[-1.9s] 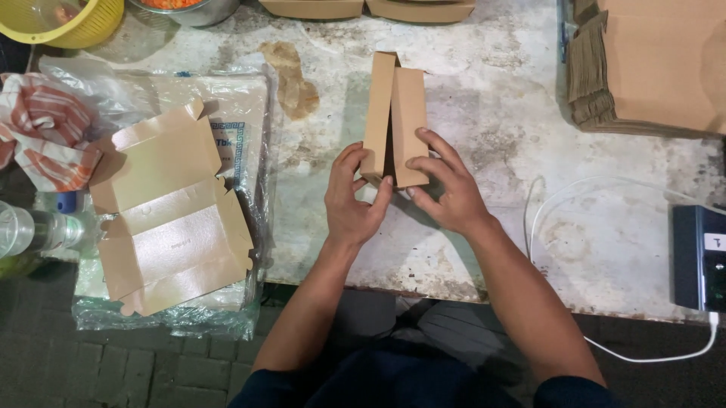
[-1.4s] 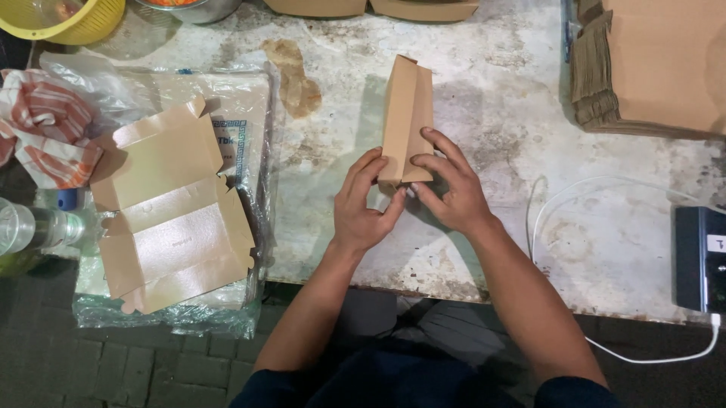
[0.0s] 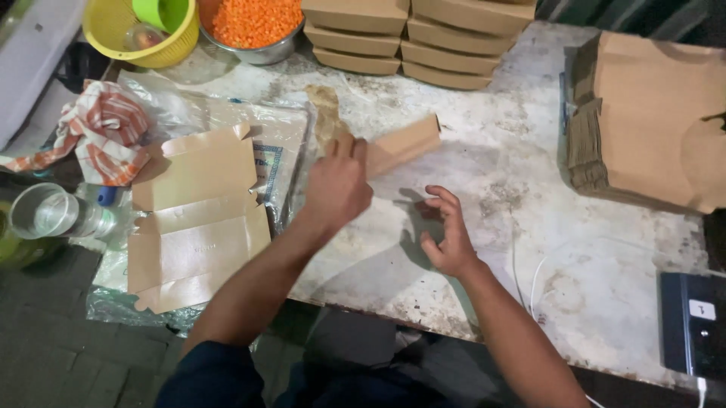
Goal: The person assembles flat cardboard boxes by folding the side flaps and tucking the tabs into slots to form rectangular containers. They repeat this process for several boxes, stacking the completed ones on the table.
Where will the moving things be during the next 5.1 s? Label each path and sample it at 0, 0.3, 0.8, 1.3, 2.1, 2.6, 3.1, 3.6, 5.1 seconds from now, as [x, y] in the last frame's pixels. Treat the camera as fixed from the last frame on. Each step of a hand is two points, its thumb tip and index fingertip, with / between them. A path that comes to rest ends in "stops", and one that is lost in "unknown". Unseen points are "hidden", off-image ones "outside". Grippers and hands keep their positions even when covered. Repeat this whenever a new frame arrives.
assembled brown cardboard box: [388, 147] outside outside outside hidden hidden hidden hidden hidden
brown die-cut cardboard box blank: [197, 218] [197, 218] [197, 218] [197, 218] [197, 218] [175, 232] [181, 237] [170, 241] [262, 207]
left hand: [359, 183]/[359, 145] [289, 6]/outside [319, 8]/outside [324, 108]/[328, 79] [279, 221]/[255, 184] [261, 282]/[255, 268] [267, 270]/[267, 269] [271, 260]/[249, 274] [354, 243]/[354, 240]
right hand: [424, 233]/[427, 205] [430, 219]/[426, 198] [434, 209]/[426, 197] [440, 204]/[439, 193] [567, 160]/[576, 156] [428, 205]/[429, 192] [436, 216]/[434, 207] [435, 220]/[430, 212] [430, 216]/[431, 209]

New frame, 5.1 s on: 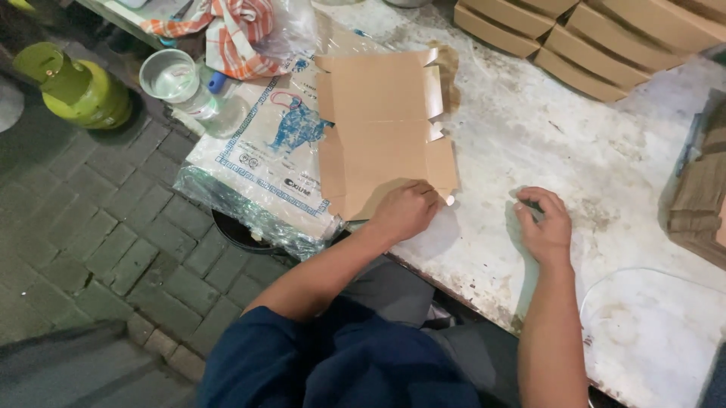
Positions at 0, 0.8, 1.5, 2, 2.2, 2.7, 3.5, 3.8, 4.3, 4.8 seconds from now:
brown die-cut cardboard box blank: [383, 134] [382, 133] [379, 123] [439, 83] [489, 140] [567, 157] [576, 156] [570, 162] [573, 153] [567, 147]
left hand: [437, 202]/[436, 200] [443, 201]/[439, 193] [424, 165]/[421, 164] [442, 199]/[463, 187] [536, 240]/[551, 234] [573, 212]/[574, 194] [530, 174]/[533, 156] [519, 184]/[527, 178] [562, 260]/[555, 240] [537, 219]/[537, 214]
right hand: [518, 203]/[521, 197] [517, 203]/[519, 197] [517, 203]/[519, 196] [523, 201]/[520, 198] [585, 207]/[550, 187] [602, 211]/[607, 190] [590, 209]/[592, 204] [567, 214]/[577, 215] [579, 213]/[591, 214] [579, 211]/[587, 207]

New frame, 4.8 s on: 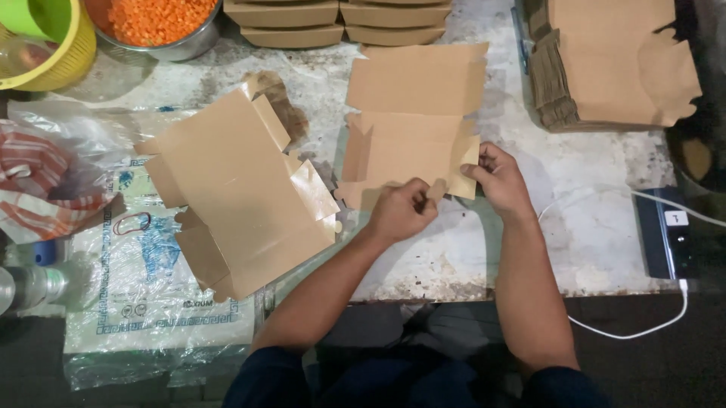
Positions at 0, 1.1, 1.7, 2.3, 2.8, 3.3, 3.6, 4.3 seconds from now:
brown die-cut cardboard box blank: [413, 125] [449, 167] [473, 165] [474, 162] [479, 162] [480, 160] stops
left hand: [430, 201]/[428, 196] [390, 208]/[402, 210] [401, 177]/[409, 168] [410, 182]/[419, 171] [405, 185]/[412, 183] [408, 191]/[416, 189] [409, 192]/[400, 165] [410, 207]/[408, 175]
right hand: [462, 168]/[466, 160] [429, 205]/[426, 196] [421, 183]/[418, 181] [430, 178]/[424, 177] [423, 181]/[418, 182] [418, 193]/[419, 179] [412, 199]/[414, 186] [416, 213]/[407, 204]

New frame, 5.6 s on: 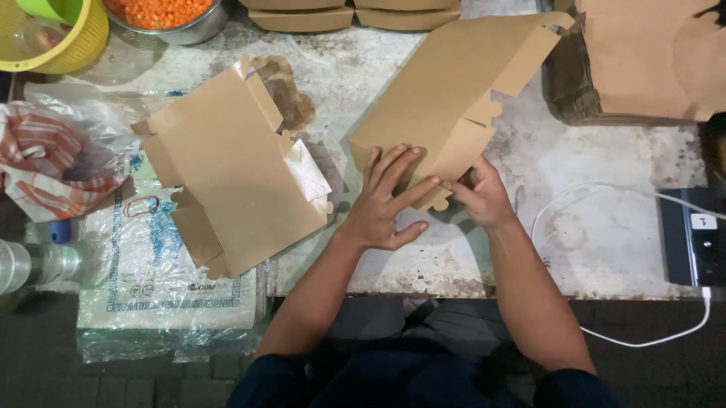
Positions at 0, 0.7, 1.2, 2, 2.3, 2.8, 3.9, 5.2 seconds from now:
brown die-cut cardboard box blank: [451, 100] [458, 121] [459, 121] [468, 121] [512, 169] [454, 130] [456, 122] [461, 130]
left hand: [430, 223]/[441, 180] [405, 180]/[400, 181] [403, 176]/[397, 181] [421, 189]/[412, 163] [426, 210]/[436, 201] [400, 185]/[414, 174] [404, 179]/[412, 178] [407, 177]/[410, 182]
right hand: [442, 185]/[448, 148] [431, 187]/[429, 169] [428, 190]/[427, 173] [438, 175]/[445, 160] [429, 188]/[428, 173] [431, 178]/[429, 185] [435, 183]/[428, 166] [421, 178]/[425, 186]

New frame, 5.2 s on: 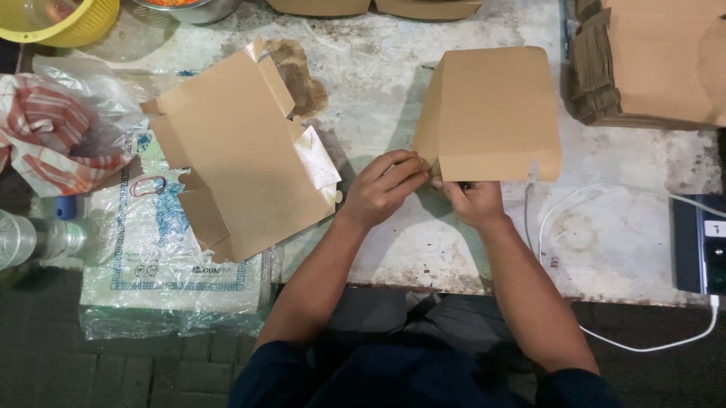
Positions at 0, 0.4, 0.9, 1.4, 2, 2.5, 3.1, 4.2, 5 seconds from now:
brown die-cut cardboard box blank: [482, 122] [488, 124] [476, 130] [410, 125] [412, 111] [358, 128] [376, 136] [369, 152] [379, 148]
left hand: [424, 167]/[427, 172] [422, 171]/[427, 170] [437, 195]/[418, 135] [362, 136]/[342, 111] [338, 132]/[350, 109] [441, 149]/[423, 114] [433, 171]/[433, 153] [419, 188]/[411, 176] [435, 180]/[441, 168]
right hand: [436, 170]/[440, 179] [444, 168]/[445, 181] [422, 193]/[427, 177] [517, 136]/[544, 115] [493, 148]/[502, 115] [438, 222]/[443, 125] [438, 173]/[448, 143] [442, 192]/[431, 180] [435, 181]/[442, 157]

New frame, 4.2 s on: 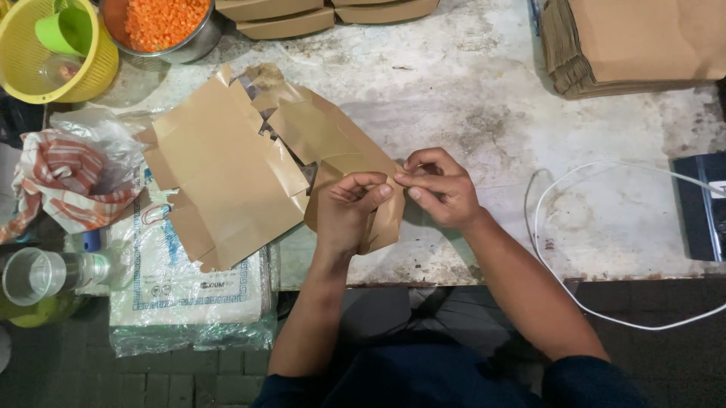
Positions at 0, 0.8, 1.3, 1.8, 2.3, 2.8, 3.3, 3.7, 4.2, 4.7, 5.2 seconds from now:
brown die-cut cardboard box blank: [338, 159] [350, 154] [380, 154] [391, 163] [397, 156] [348, 160] [354, 161] [353, 167] [350, 186] [350, 180] [354, 178]
left hand: [392, 187]/[385, 176] [408, 177]/[412, 165] [296, 155]/[294, 136] [336, 155]/[342, 147] [343, 141]/[332, 122] [437, 175]/[405, 174] [406, 175]/[402, 177] [415, 178]/[413, 180] [420, 178]/[422, 183] [410, 175]/[415, 184] [427, 183]/[434, 173]
right hand: [412, 187]/[399, 178] [410, 178]/[416, 154] [437, 144]/[434, 137] [443, 141]/[428, 136] [435, 148]/[469, 122] [428, 186]/[435, 173] [433, 174]/[438, 171] [430, 176]/[435, 171] [425, 174]/[428, 172] [425, 176]/[428, 170] [424, 177]/[425, 156]

